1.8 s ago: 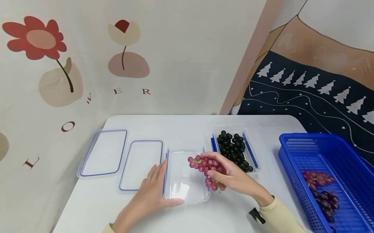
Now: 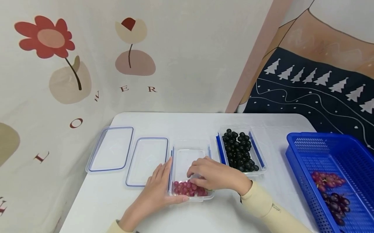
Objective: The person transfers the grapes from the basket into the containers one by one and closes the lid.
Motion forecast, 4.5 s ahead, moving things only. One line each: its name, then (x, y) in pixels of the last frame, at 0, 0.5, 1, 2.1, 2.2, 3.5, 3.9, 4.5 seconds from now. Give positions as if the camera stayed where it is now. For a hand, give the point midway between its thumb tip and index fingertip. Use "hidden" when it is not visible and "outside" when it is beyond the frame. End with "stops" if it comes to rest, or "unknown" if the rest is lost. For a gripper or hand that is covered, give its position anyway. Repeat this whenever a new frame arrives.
right hand: (185, 182) (189, 179) (208, 170) (288, 169) (290, 169) unknown

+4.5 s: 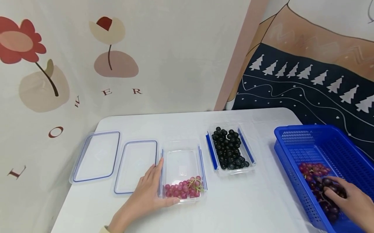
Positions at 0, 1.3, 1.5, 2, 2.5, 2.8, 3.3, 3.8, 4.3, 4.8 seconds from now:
bunch of dark purple grapes: (328, 195) (302, 173) (283, 169) (229, 156) (208, 153) (195, 150) (183, 163) (174, 173) stops
right hand: (325, 184) (302, 157) (282, 153) (228, 144) (204, 140) (191, 138) (174, 156) (167, 169) (169, 171) (173, 175)

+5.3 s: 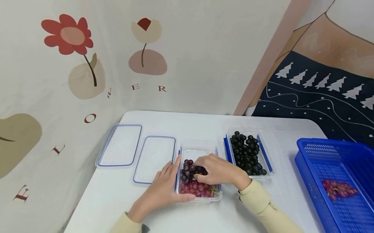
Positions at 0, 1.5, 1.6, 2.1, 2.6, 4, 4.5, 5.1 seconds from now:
bunch of red grapes: (338, 190) (338, 190) (338, 190) (338, 190) (338, 190) (337, 204) (340, 207) (345, 205)
right hand: (189, 175) (250, 174) (258, 174) (298, 177) (328, 182) (330, 210) (333, 212) (332, 206)

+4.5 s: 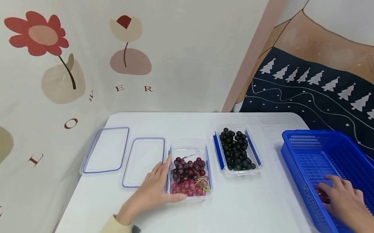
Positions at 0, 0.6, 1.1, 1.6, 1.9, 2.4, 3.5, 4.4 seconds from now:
bunch of red grapes: (324, 195) (328, 192) (344, 183) (344, 179) (314, 170) (268, 155) (204, 138) (187, 148)
right hand: (318, 200) (317, 193) (344, 176) (345, 169) (316, 162) (268, 147) (196, 134) (178, 151)

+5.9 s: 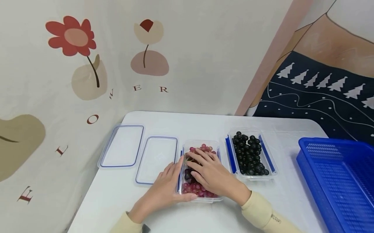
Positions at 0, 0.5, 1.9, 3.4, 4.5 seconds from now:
clear lid with blue rim: (157, 161) (157, 161) (157, 161) (152, 167) (188, 162)
left hand: (184, 175) (169, 169) (133, 171) (127, 162) (163, 156)
right hand: (184, 168) (193, 174) unknown

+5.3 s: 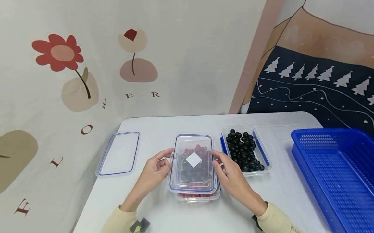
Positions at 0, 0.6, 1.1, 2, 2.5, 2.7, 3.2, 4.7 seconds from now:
clear lid with blue rim: (193, 162) (197, 143) (196, 155) (197, 167) stops
left hand: (167, 159) (168, 151) (166, 152) (174, 169) (174, 172) (174, 171) (173, 173) (110, 153)
right hand: (207, 158) (214, 150) (215, 156) (208, 169) (209, 173) (209, 173) (211, 170) (206, 169)

